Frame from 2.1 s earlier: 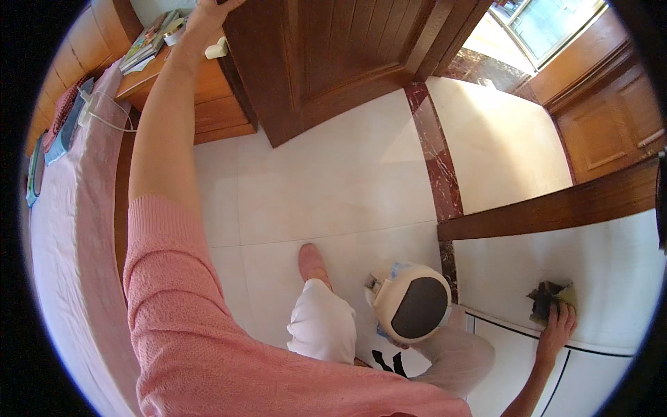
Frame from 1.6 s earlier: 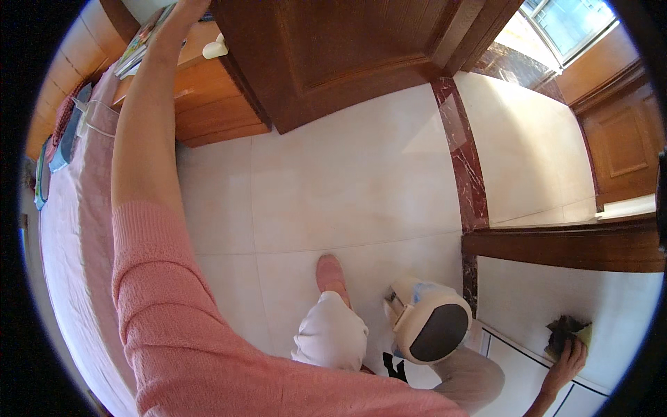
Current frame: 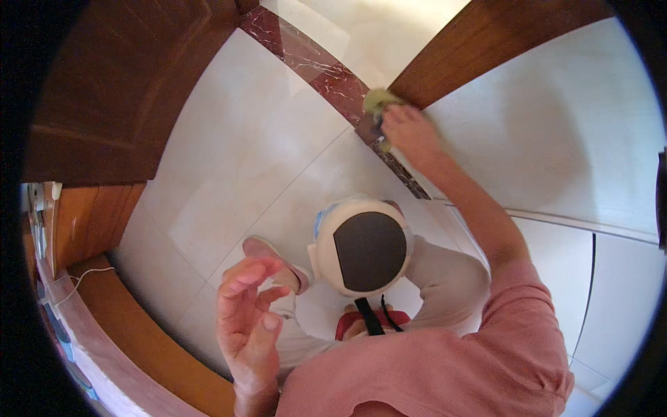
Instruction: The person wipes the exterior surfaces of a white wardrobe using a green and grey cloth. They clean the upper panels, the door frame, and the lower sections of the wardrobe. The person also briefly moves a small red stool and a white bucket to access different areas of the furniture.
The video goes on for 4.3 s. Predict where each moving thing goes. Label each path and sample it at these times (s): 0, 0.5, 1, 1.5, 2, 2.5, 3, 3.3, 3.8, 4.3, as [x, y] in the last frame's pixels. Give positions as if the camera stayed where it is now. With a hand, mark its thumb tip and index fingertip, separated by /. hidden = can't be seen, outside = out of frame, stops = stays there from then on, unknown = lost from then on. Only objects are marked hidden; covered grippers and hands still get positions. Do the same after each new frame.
green and grey cloth: [379, 113] [406, 163] [383, 157] [435, 139] [445, 185] hidden hidden hidden hidden hidden
left hand: [275, 314]/[253, 264] [268, 276]/[262, 247] [259, 278]/[251, 251] [276, 278]/[272, 251] [268, 253]/[266, 233] [274, 212]/[271, 196] [273, 202]/[270, 189] [279, 190]/[277, 178] [275, 194]/[272, 183] [287, 189]/[284, 180]
right hand: [397, 135]/[392, 126] [407, 181]/[407, 175] [380, 164]/[380, 161] [450, 156]/[445, 145] [448, 193]/[444, 185] unknown

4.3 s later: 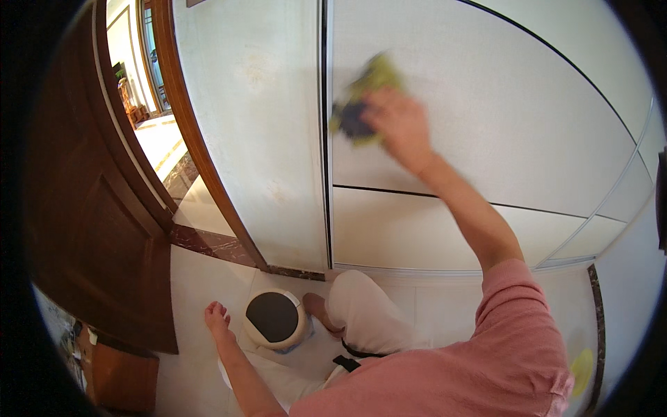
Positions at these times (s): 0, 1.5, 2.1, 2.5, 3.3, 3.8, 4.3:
green and grey cloth: [365, 104] hidden [334, 60] [329, 88] [341, 169] [576, 83] [420, 174]
white bucket-style bin with dark lid: [275, 320] [267, 315] stops
left hand: [218, 303]/[217, 301] [293, 322]/[302, 328] [341, 314]/[333, 307] [355, 305]/[347, 307] [361, 322]/[356, 324] [242, 324]/[245, 322] [246, 320]/[258, 327]
right hand: [389, 124]/[378, 114] outside [354, 70]/[337, 56] [346, 92]/[336, 85] [355, 170]/[344, 166] [567, 85]/[580, 78] [436, 178]/[425, 174]

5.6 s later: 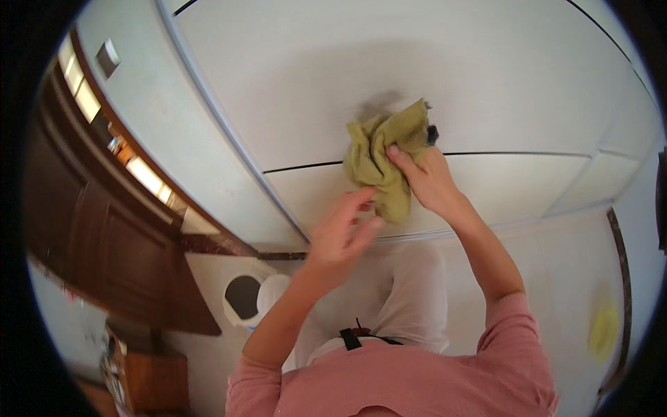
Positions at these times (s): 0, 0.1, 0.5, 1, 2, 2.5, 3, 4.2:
green and grey cloth: [388, 156] [368, 169] [319, 221] [243, 144] [363, 135] [373, 133] [381, 131] [412, 128]
white bucket-style bin with dark lid: [245, 299] [245, 299] [245, 299] [245, 299] [245, 299] [245, 299] [247, 305] [206, 333]
left hand: [370, 220]/[368, 203] [392, 225]/[378, 204] [336, 233]/[331, 220] [254, 148]/[252, 125] [151, 287]/[143, 281] [174, 313]/[171, 313] [236, 322]/[242, 322] [187, 333]/[186, 333]
right hand: [387, 152]/[388, 139] [374, 173]/[373, 158] [347, 220]/[328, 204] [346, 267]/[338, 252] [366, 126]/[361, 102] [380, 118]/[379, 99] [391, 114]/[392, 95] [423, 113]/[429, 94]

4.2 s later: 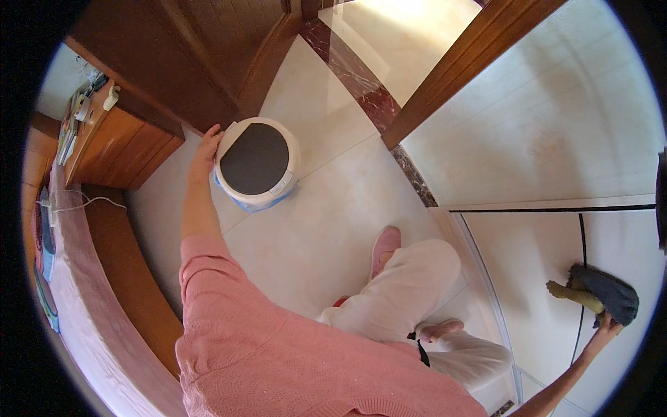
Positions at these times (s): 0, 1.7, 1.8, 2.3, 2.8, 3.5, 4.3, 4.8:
green and grey cloth: [598, 294] hidden [645, 285] [623, 328] hidden [600, 359] [596, 342] [537, 357]
white bucket-style bin with dark lid: [255, 162] [218, 137] stops
left hand: [224, 131]/[219, 125] [275, 207]/[278, 208] [293, 211]/[295, 211] [406, 197]/[408, 183] unknown

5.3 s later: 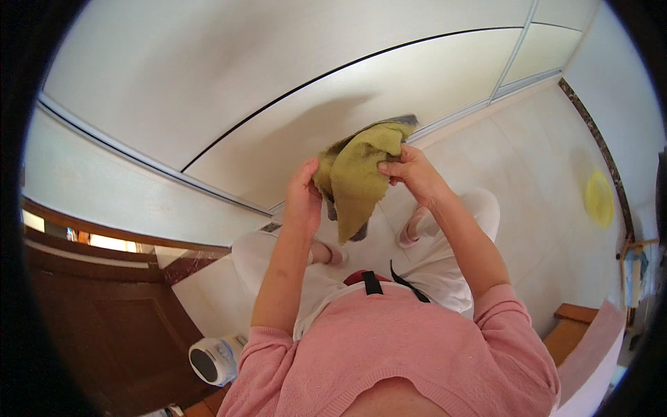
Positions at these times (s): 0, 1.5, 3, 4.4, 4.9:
green and grey cloth: [360, 172] outside outside [120, 144] [132, 200]
right hand: [382, 166]/[376, 153] outside [126, 19]/outside [113, 145]/[101, 141] [138, 210]/[121, 215]

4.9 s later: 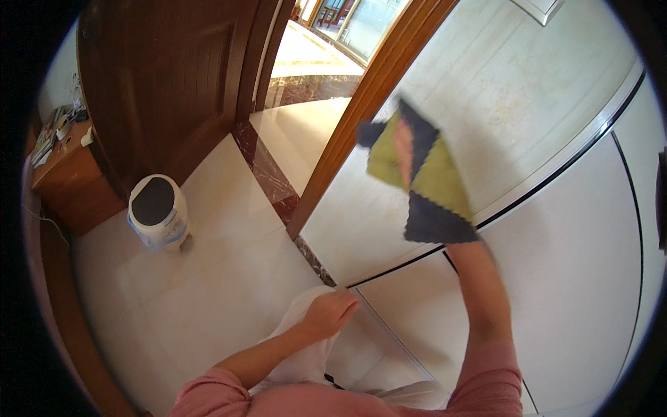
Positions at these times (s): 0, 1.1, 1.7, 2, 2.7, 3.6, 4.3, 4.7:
green and grey cloth: [419, 172] [439, 313] [597, 295] [612, 267] [518, 335] [508, 343] [432, 364] [486, 332]
left hand: [357, 305]/[355, 303] [355, 306]/[356, 304] [388, 307]/[390, 305] [538, 279]/[559, 272] [557, 263]/[578, 247] [560, 273]/[582, 250] [557, 272]/[580, 247] [558, 267]/[581, 248]
right hand: [402, 175]/[398, 146] [435, 303]/[437, 294] [582, 274]/[606, 260] [613, 267]/[627, 246] [503, 323]/[521, 316] [498, 335]/[519, 342] [449, 380]/[446, 374] [480, 333]/[494, 341]

